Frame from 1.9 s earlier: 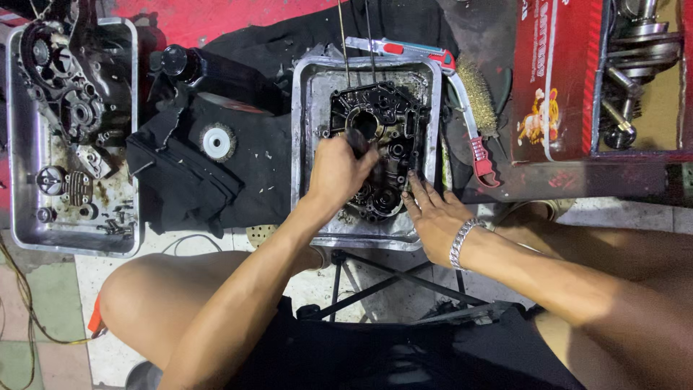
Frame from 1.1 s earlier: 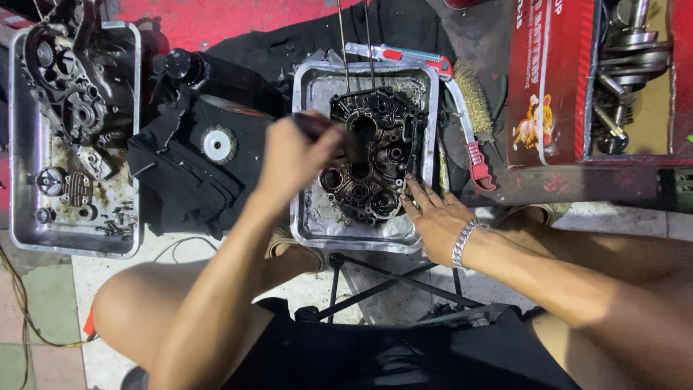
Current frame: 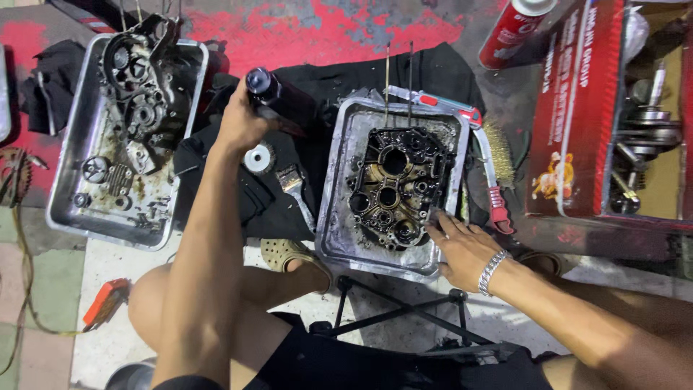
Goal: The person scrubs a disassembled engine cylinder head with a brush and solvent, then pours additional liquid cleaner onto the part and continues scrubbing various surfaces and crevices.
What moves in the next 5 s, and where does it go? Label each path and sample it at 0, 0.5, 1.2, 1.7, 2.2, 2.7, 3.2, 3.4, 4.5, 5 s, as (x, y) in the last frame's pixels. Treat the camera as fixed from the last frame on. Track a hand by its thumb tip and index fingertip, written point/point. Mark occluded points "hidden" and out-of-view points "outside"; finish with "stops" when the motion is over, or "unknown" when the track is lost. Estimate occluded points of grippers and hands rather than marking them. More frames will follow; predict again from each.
black plastic oil bottle: (281, 102) (420, 151) (447, 140) (445, 119) (440, 109) (429, 131) (414, 158) (421, 159) (467, 152) (496, 112)
left hand: (284, 124)/(260, 77) (372, 170)/(413, 145) (328, 155)/(321, 127) (327, 160)/(321, 127) (329, 165)/(324, 132) (330, 167)/(326, 134) (330, 170)/(327, 137) (328, 170)/(326, 139) (329, 175)/(327, 143) (332, 176)/(327, 145)
right hand: (443, 267)/(429, 224) (463, 141)/(430, 147) (428, 183)/(447, 134) (423, 164)/(447, 122) (414, 156)/(434, 118) (408, 177)/(426, 131) (398, 204)/(407, 158) (408, 204)/(425, 155) (447, 195)/(460, 150) (466, 157)/(498, 102)

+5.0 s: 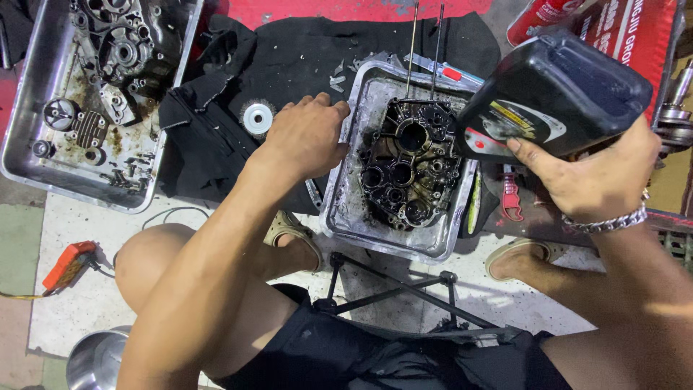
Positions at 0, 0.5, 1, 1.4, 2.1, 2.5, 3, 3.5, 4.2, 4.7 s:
black plastic oil bottle: (550, 97) (541, 106) (567, 68) (399, 83) (308, 65) (305, 70) stops
engine casing with long studs: (409, 163) (409, 163) (409, 163) (409, 163) (409, 163) (409, 163) (417, 180) (420, 194) (422, 177) (425, 177)
green and white toothbrush: (474, 200) (474, 200) (474, 200) (474, 200) (474, 200) (526, 257) (530, 290) (578, 369) (476, 295) (469, 296)
left hand: (343, 149)/(341, 114) (343, 149)/(340, 114) (343, 150)/(341, 113) (414, 95)/(376, 78) (323, 93)/(282, 70) (311, 124)/(286, 115) (374, 165)/(361, 152) (372, 149)/(376, 130) (378, 154)/(375, 111) (379, 154)/(379, 113)
right hand: (509, 142)/(556, 86) (502, 149)/(558, 91) (555, 95)/(597, 72) (433, 97)/(411, 95) (471, 207)/(488, 196) (491, 197)/(485, 201) (480, 202)/(480, 201) (468, 203)/(478, 198) (433, 211)/(426, 187) (421, 212)/(418, 186)

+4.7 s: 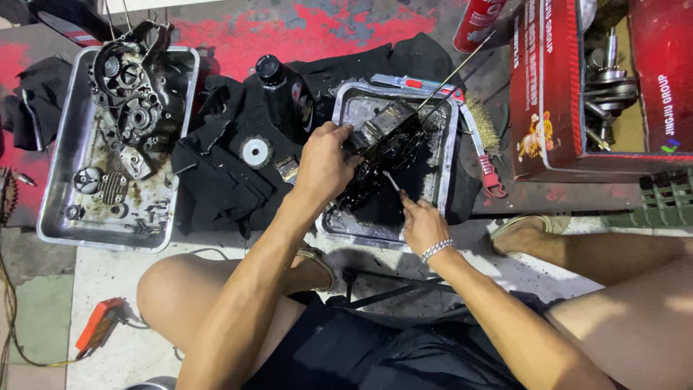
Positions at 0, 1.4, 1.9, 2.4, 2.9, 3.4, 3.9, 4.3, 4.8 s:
engine casing with long studs: (379, 149) (405, 172) (394, 169) (395, 177) (403, 169) (384, 169) (380, 164) (377, 162) (385, 163)
green and white toothbrush: (398, 191) (404, 192) (411, 190) (402, 207) (385, 200) (394, 206) (386, 196) (396, 199) (392, 192)
right hand: (410, 213)/(402, 191) (429, 221)/(411, 199) (426, 207)/(409, 186) (409, 223)/(405, 205) (397, 222)/(393, 214) (415, 232)/(398, 204) (401, 220)/(393, 204) (404, 220)/(399, 202) (395, 208)/(393, 195)

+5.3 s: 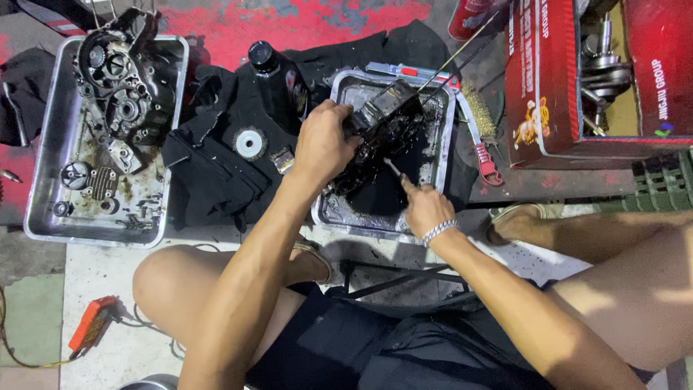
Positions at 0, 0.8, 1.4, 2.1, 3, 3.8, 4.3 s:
engine casing with long studs: (381, 132) (382, 128) (380, 125) (369, 144) (369, 140) (376, 140) (377, 137)
green and white toothbrush: (401, 175) (389, 184) (381, 193) (397, 196) (396, 193) (408, 176) (407, 163)
left hand: (358, 142)/(350, 110) (358, 139)/(351, 106) (359, 139)/(350, 107) (349, 132)/(331, 127) (349, 136)/(330, 128) (362, 138)/(343, 126) (368, 138)/(351, 124)
right hand: (415, 201)/(403, 178) (398, 207)/(394, 188) (386, 219)/(384, 197) (405, 231)/(400, 202) (410, 225)/(403, 195) (421, 201)/(411, 177) (425, 188)/(414, 164)

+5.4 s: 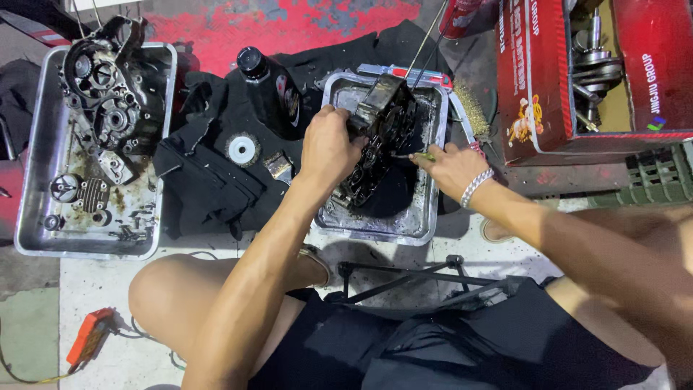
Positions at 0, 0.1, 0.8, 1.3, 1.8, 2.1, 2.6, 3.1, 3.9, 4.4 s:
engine casing with long studs: (375, 138) (374, 137) (375, 134) (383, 141) (408, 142) (388, 145) (379, 152) (373, 159) stops
green and white toothbrush: (419, 157) (422, 155) (405, 179) (410, 176) (420, 188) (426, 194) (429, 203) (427, 213) (439, 204) (434, 205)
left hand: (363, 142)/(349, 119) (364, 142)/(350, 119) (362, 143)/(348, 121) (367, 150)/(352, 124) (393, 163)/(384, 132) (390, 192)/(385, 171) (395, 199)/(397, 189) (395, 209)/(394, 196) (391, 231)/(385, 214) (388, 234)/(384, 210)
right hand: (436, 169)/(414, 156) (440, 168)/(419, 155) (414, 197)/(408, 189) (417, 187)/(414, 174) (437, 204)/(424, 183) (429, 204)/(424, 189) (427, 207)/(425, 194) (427, 216)/(419, 203) (440, 214)/(429, 199) (436, 215)/(426, 199)

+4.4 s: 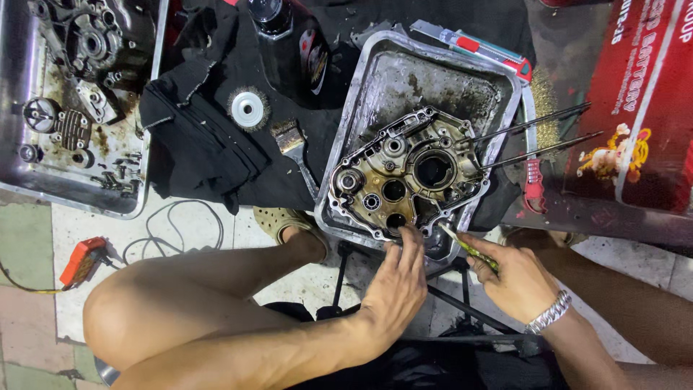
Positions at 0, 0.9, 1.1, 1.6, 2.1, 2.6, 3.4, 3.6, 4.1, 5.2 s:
engine casing with long studs: (409, 175) (410, 174) (410, 175) (413, 172) (424, 169) (430, 165) (432, 167) (434, 171) (436, 168) (434, 180)
green and white toothbrush: (470, 248) (471, 246) (476, 249) (410, 215) (388, 216) (369, 213) (371, 220) (378, 213) (396, 200) hidden
left hand: (405, 282)/(405, 247) (410, 292)/(406, 259) (409, 293)/(405, 256) (404, 321)/(403, 277) (341, 189)/(335, 180) (351, 193)/(339, 184) (349, 192)/(341, 186) (353, 192)/(343, 186) (353, 192)/(343, 182) (359, 193)/(349, 180)
right hand: (469, 263)/(461, 236) (469, 261)/(464, 234) (487, 270)/(478, 247) (413, 236)/(412, 206) (382, 245)/(395, 212) (358, 245)/(374, 210) (361, 252)/(373, 215) (369, 244)/(381, 209) (404, 225)/(404, 201) (377, 152)/(389, 146)

